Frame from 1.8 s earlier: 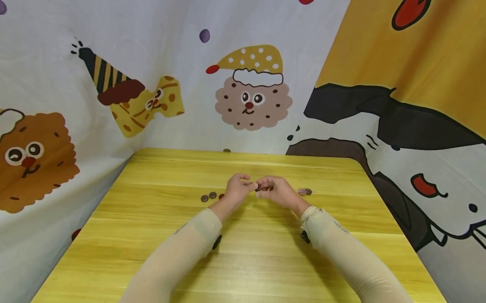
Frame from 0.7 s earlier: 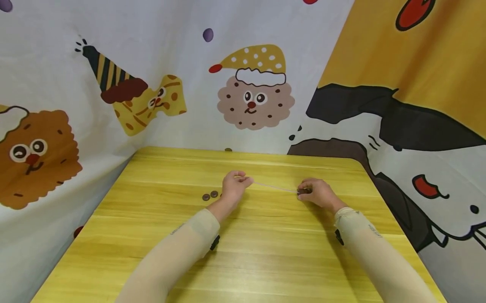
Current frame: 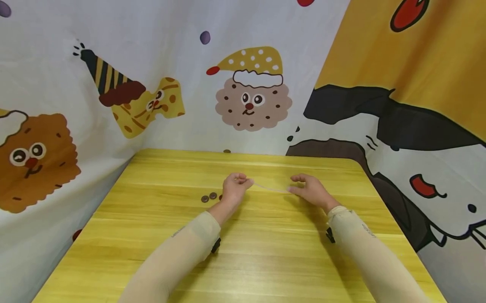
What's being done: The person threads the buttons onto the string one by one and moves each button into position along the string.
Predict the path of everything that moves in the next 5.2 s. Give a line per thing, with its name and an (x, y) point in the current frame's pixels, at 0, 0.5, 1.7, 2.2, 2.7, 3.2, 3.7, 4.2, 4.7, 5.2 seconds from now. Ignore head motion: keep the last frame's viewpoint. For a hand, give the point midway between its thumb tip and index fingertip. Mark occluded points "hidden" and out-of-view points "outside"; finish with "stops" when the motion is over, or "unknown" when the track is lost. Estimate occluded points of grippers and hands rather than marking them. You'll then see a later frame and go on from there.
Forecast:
thin white string: (272, 189) (254, 186) (257, 189) (256, 189) (255, 188) stops
dark red button: (221, 197) (221, 197) (223, 197) (223, 197) (232, 179) (248, 180) (250, 180) (253, 182) stops
left hand: (251, 179) (251, 180) (226, 194) (226, 198) (232, 182) (248, 182) (251, 183) (254, 185) stops
right hand: (289, 184) (253, 187) (259, 190) (258, 191) (256, 190) (255, 186) stops

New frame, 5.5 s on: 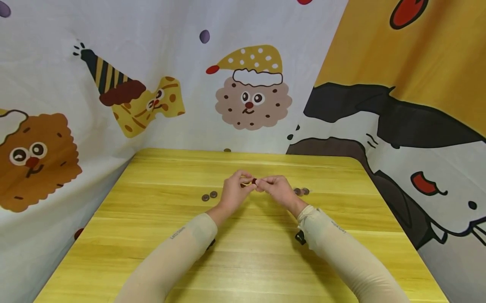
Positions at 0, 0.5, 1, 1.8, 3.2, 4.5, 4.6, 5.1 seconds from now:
thin white string: (255, 183) (255, 183) (255, 183) (255, 185) (267, 188) (251, 184) (251, 184) (256, 184)
dark red button: (254, 181) (255, 182) (256, 183) (257, 184) (290, 193) (296, 191) stops
left hand: (256, 182) (257, 183) (256, 184) (256, 186) (248, 183) (250, 183) (250, 183) (245, 180)
right hand: (257, 184) (257, 184) (256, 184) (255, 187) (290, 195) (251, 185) (252, 186) (259, 186)

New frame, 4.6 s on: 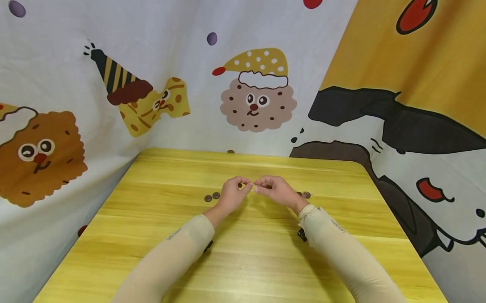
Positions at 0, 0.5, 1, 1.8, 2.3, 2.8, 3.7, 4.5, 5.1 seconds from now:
brown button: (216, 195) (216, 195) (216, 195) (217, 195) (220, 195) (234, 179) (250, 180) (252, 182) (254, 183)
left hand: (254, 185) (249, 182) (218, 193) (218, 198) (220, 197) (234, 181) (249, 181) (252, 183) (253, 184)

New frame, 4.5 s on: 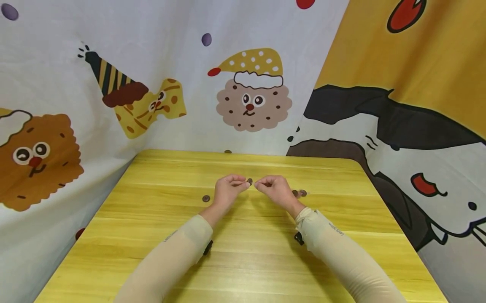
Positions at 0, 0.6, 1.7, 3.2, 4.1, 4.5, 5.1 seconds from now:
thin white string: (254, 184) (254, 185) (253, 186) (252, 186) (252, 187) (258, 189) (263, 191)
brown button: (249, 181) (251, 182) (251, 182) (252, 187) (257, 191) (271, 193) (282, 195)
right hand: (257, 186) (255, 187) (254, 189) (253, 187) (256, 193) (270, 196) (280, 198)

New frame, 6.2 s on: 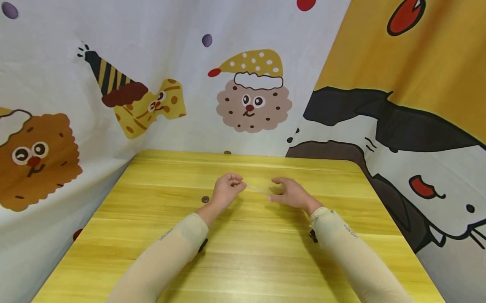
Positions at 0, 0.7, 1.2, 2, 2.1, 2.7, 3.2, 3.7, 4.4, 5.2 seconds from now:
brown button: (205, 199) (205, 199) (205, 199) (206, 197) (206, 198) (204, 197) (242, 181) (248, 182) stops
left hand: (246, 182) (243, 182) (206, 190) (208, 198) (208, 198) (209, 198) (240, 180) (247, 182) stops
right hand: (271, 190) (254, 189) (255, 191) (255, 193) (255, 194) (255, 195) (256, 191) stops

